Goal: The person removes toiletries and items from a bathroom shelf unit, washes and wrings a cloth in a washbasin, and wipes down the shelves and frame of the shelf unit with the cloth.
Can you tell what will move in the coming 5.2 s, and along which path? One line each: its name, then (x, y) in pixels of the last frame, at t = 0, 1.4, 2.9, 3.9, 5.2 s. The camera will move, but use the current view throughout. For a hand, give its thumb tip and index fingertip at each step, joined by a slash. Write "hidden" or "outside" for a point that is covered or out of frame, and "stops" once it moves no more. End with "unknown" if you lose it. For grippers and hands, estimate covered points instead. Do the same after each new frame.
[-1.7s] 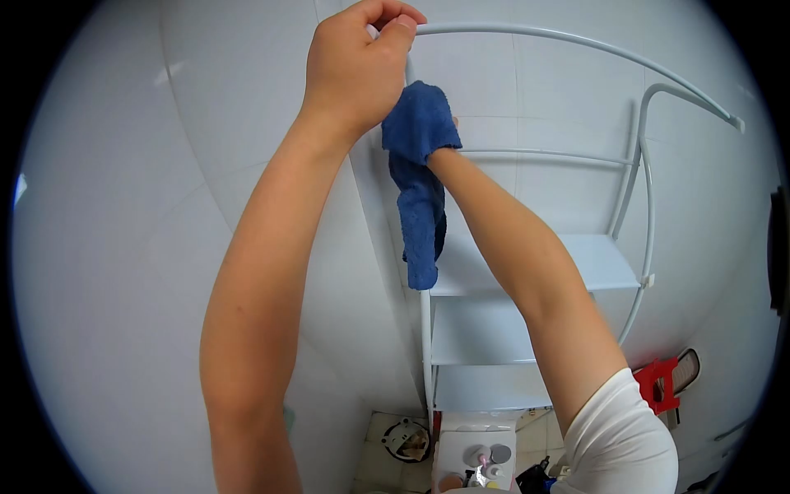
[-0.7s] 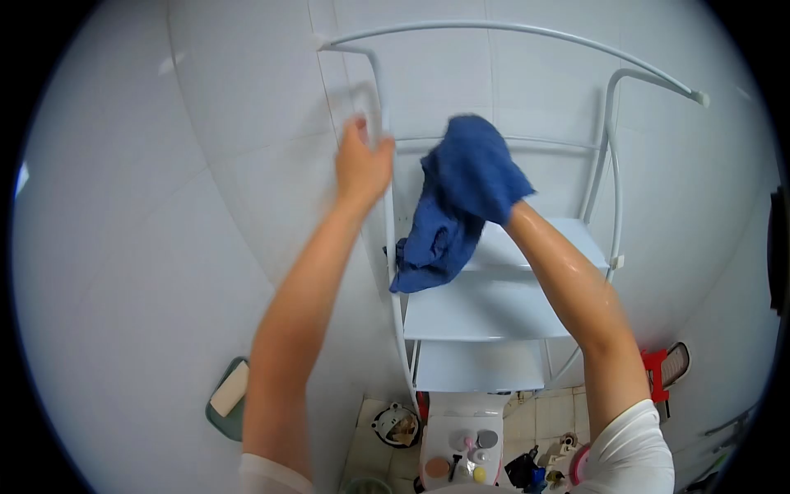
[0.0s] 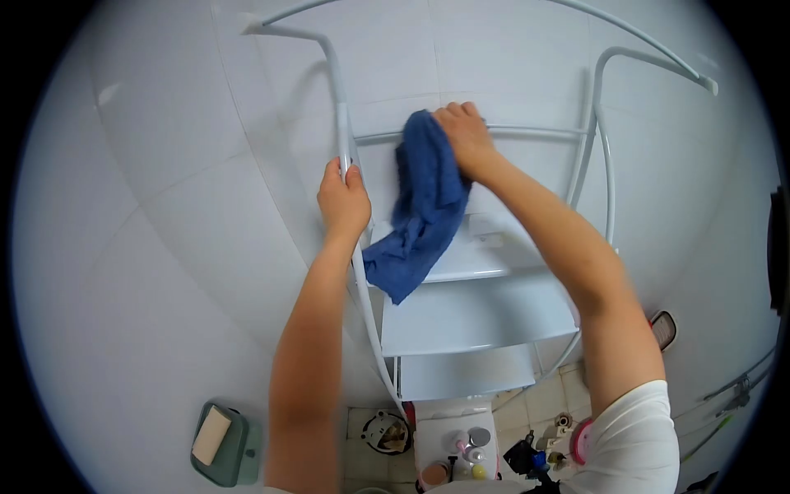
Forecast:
blue cloth: (423, 204) (575, 155) (538, 222) (510, 229) (540, 318)
left hand: (352, 167)/(349, 162) (341, 179)/(336, 176) (358, 256)/(354, 253) (370, 261)/(366, 263) (366, 306)/(375, 312)
right hand: (432, 137)/(432, 125) (566, 125)/(576, 132) (505, 229)/(521, 211) (443, 249)/(462, 220) (525, 294)/(538, 272)

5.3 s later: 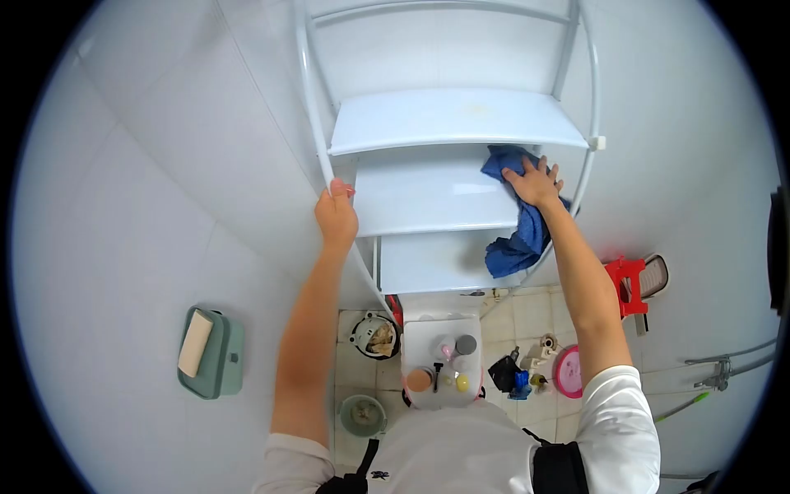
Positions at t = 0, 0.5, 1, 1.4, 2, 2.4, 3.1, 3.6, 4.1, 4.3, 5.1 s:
blue cloth: (522, 212) (435, 186) (419, 218) (508, 226) (591, 232) (554, 228) (498, 247) (329, 260) (385, 287) (500, 283) (530, 278)
left hand: (334, 180)/(348, 191) (332, 181)/(345, 195) (338, 183)/(345, 182) (339, 181)/(348, 184) (338, 180)/(349, 186) (332, 179)/(346, 187) (354, 242)/(343, 232) (336, 250)/(352, 235) (336, 269)/(324, 248) (353, 226)/(339, 213) (341, 214)/(341, 225)
right hand: (504, 172)/(527, 158) (381, 166)/(409, 142) (378, 237)/(374, 212) (515, 239)/(507, 215) (612, 198)/(617, 178) (559, 232)/(579, 212) (505, 237)/(511, 204) (341, 250)/(322, 232) (404, 287)/(396, 265) (529, 269)/(537, 253) (531, 279)/(538, 267)

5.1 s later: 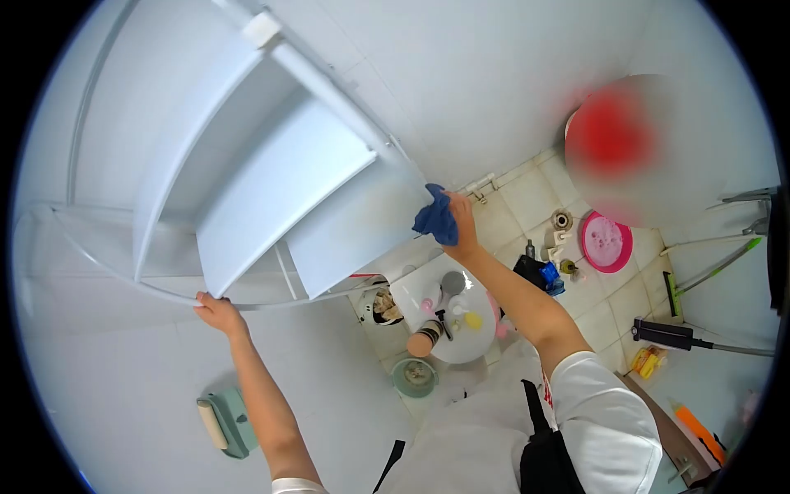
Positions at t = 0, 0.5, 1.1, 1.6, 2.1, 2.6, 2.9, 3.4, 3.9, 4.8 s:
blue cloth: (436, 215) (383, 93) (402, 153) (447, 273) (287, 351) (289, 380) (306, 374) (314, 357) (322, 357) (328, 271)
left hand: (199, 293)/(210, 297) (199, 292)/(212, 297) (198, 294)/(211, 298) (210, 303)/(205, 305) (271, 369)/(283, 353) (276, 390)/(283, 381) (289, 385)/(297, 373) (297, 368)/(306, 355) (302, 366)/(314, 354) (288, 295)/(295, 293)
right hand: (440, 213)/(438, 196) (377, 101)/(379, 70) (417, 160)/(408, 141) (451, 268)/(444, 252) (374, 227)/(386, 190) (313, 252)/(318, 243) (302, 275)/(305, 253) (368, 221)/(375, 198) (356, 212)/(366, 186) (306, 292)/(295, 278)

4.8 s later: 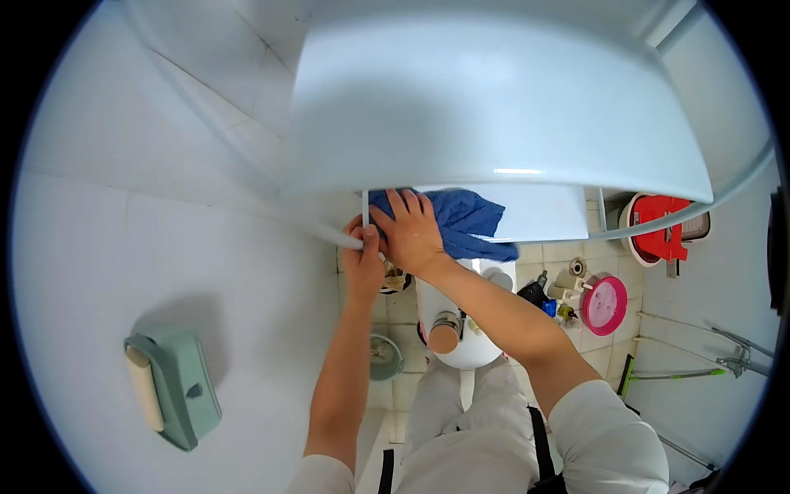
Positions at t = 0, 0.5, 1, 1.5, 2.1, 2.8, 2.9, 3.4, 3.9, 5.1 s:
blue cloth: (451, 221) (547, 237) (553, 257) (448, 242) (548, 251) (444, 226) (438, 229) (579, 252) (592, 240) (567, 225)
left hand: (368, 227)/(373, 227) (379, 230)/(388, 230) (379, 225)/(396, 227) (374, 226)/(383, 243) (383, 228)/(389, 244) (379, 223)/(384, 241) (377, 225)/(382, 243) (377, 223)/(379, 244) (375, 222)/(371, 210) (384, 221)/(386, 218)
right hand: (391, 234)/(387, 206) (499, 202)/(504, 189) (552, 206)/(559, 188) (399, 179)/(400, 167) (556, 189)/(564, 176) (428, 261)/(426, 232) (432, 262)/(423, 240) (586, 272)/(586, 254) (583, 250)/(605, 226) (557, 242)/(572, 224)

